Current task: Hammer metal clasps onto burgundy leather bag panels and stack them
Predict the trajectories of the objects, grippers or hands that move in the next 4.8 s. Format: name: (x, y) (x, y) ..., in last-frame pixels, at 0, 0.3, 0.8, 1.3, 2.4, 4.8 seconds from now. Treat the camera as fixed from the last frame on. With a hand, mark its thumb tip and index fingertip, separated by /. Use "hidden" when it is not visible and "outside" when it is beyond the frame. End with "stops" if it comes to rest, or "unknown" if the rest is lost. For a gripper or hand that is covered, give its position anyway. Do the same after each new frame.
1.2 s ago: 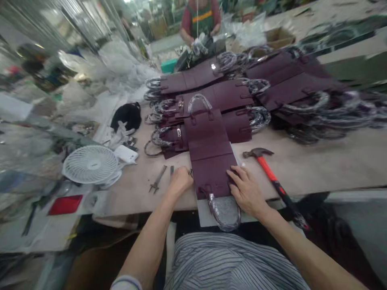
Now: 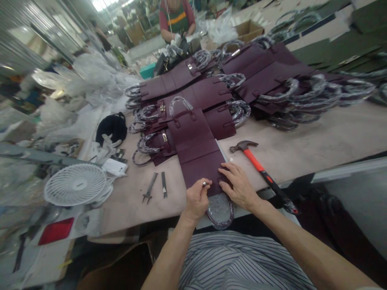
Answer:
thin round metal punch: (206, 184) (209, 183) (209, 181) (210, 180) (193, 172) (180, 178)
left hand: (206, 185)/(211, 183) (208, 183)/(213, 183) (208, 184)/(213, 184) (209, 184)/(214, 183) (195, 170)/(199, 173) (179, 180)/(182, 176)
right hand: (221, 181)/(218, 171) (257, 171)/(261, 167) (253, 171)/(258, 180) unknown

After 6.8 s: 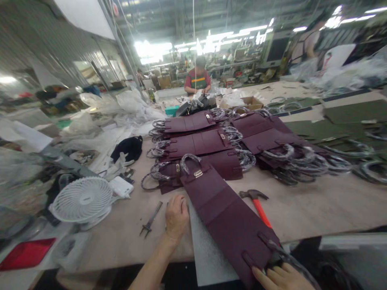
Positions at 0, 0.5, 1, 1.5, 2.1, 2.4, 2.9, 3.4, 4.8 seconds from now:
burgundy leather bag panel with handles and clasp: (267, 182) (268, 223) (216, 180) (213, 187) (208, 188) stops
two-pronged metal punch with crossbar: (151, 219) (151, 219) (151, 219) (151, 219) (151, 219) (151, 219) (153, 211) (153, 212) (179, 236)
left hand: (183, 201)/(185, 197) (236, 220)/(231, 201) (202, 200)/(200, 209) (198, 214)/(197, 220) (197, 219)/(192, 221) (198, 222)/(194, 225) (155, 215)/(154, 216) (153, 218)/(151, 219) (190, 236)/(190, 233)

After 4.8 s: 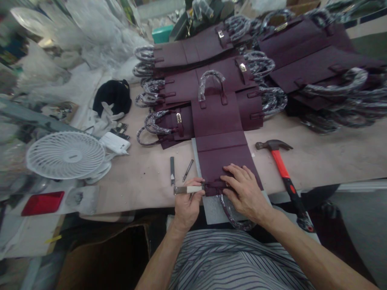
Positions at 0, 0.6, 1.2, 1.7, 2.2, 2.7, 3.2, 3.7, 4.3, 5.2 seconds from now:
claw hammer with red and black handle: (286, 178) (286, 178) (286, 178) (286, 178) (286, 178) (288, 179) outside (308, 212) (298, 172) (298, 175)
two-pronged metal punch with crossbar: (189, 189) (194, 185) (195, 179) (198, 182) (206, 183) (214, 182) (213, 181) (212, 181) (209, 183) (202, 182)
left hand: (201, 189)/(202, 186) (206, 185)/(205, 183) (207, 182)/(207, 181) (208, 183)/(210, 183) (213, 185)/(215, 183) (216, 185)/(218, 184) (216, 186)/(217, 185) (215, 185)/(217, 185) (212, 188)/(217, 182) (208, 183)/(210, 181)
right hand: (226, 187)/(220, 179) (226, 187)/(221, 179) (226, 187)/(221, 179) (227, 187)/(221, 179) (253, 180)/(248, 171) (283, 180)/(285, 178) (342, 180)/(321, 185) (324, 224)/(314, 226) (289, 167)/(289, 172) (240, 178)/(239, 164)

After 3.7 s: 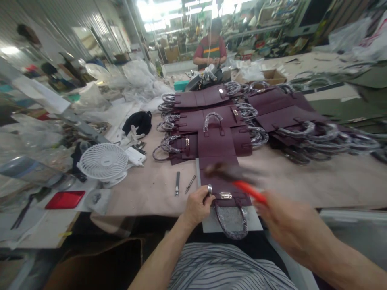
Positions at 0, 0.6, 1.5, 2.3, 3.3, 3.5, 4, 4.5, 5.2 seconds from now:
claw hammer with red and black handle: (260, 198) (278, 192) (276, 193) (276, 193) (279, 192) (280, 188) (254, 202) (282, 193) (279, 201)
two-pronged metal punch with crossbar: (209, 190) (206, 192) (200, 191) (198, 189) (209, 188) (209, 187) (211, 191) (209, 190) (199, 187)
left hand: (212, 196)/(213, 195) (209, 198)/(213, 192) (206, 193)/(207, 192) (205, 192)/(207, 190) (210, 195)/(213, 192) (209, 195)/(213, 193) (210, 196)/(214, 194) (210, 196)/(213, 193) (207, 192)/(208, 190)
right hand: (270, 206)/(270, 213) (272, 188)/(274, 194) (233, 193)/(232, 182) (233, 193)/(232, 182) (269, 178)/(274, 187) (264, 188)/(270, 198) (253, 204)/(261, 213) (276, 190)/(279, 200) (227, 202)/(226, 185)

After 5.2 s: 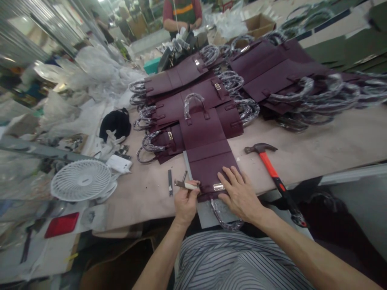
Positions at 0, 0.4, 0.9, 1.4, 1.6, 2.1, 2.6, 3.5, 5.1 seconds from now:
claw hammer with red and black handle: (275, 177) (275, 177) (275, 177) (275, 177) (275, 177) (275, 177) (275, 177) (275, 177) (325, 197)
two-pronged metal punch with crossbar: (187, 185) (179, 182) (221, 182) (223, 179) (223, 178) (224, 176) (227, 174) (232, 178) (242, 182)
left hand: (197, 189)/(198, 186) (190, 182)/(190, 179) (230, 185)/(229, 182) (231, 183)/(232, 182) (232, 182)/(233, 181) (231, 181)/(233, 180) (232, 181)/(235, 178) (236, 183)/(239, 181) (240, 186)/(243, 185)
right hand: (222, 192)/(219, 174) (232, 186)/(232, 171) (247, 194)/(245, 183) (246, 193)/(243, 189) (246, 194)/(243, 189) (246, 193)/(244, 189) (249, 193)/(246, 187) (254, 201)/(244, 195) (327, 214)/(331, 221)

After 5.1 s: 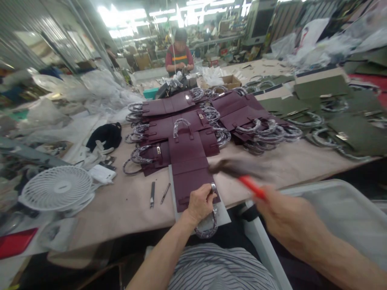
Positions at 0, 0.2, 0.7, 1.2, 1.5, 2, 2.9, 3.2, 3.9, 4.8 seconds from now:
claw hammer with red and black handle: (261, 194) (262, 190) (248, 186) stops
two-pronged metal punch with crossbar: (213, 188) (214, 186) (212, 189) (164, 169) (137, 192) (134, 199) stops
flat dark metal chisel punch: (152, 194) (152, 194) (152, 194) (152, 194) (152, 194) (152, 194) (152, 194) (152, 194) (152, 190) (180, 194)
left hand: (213, 194)/(215, 193) (213, 194)/(215, 192) (214, 194)/(216, 191) (171, 173)/(172, 177) (137, 195)/(135, 199) (187, 202)/(188, 202) (176, 206)/(184, 200) (160, 193)/(161, 193) (155, 189)/(152, 192) (185, 195)/(183, 192)
right hand: (257, 202)/(263, 209) (253, 193)/(260, 201) (228, 185)/(225, 177) (214, 198)/(210, 191) (212, 196)/(210, 193) (214, 194)/(209, 197) (214, 194)/(208, 199) (206, 197)/(205, 196) stops

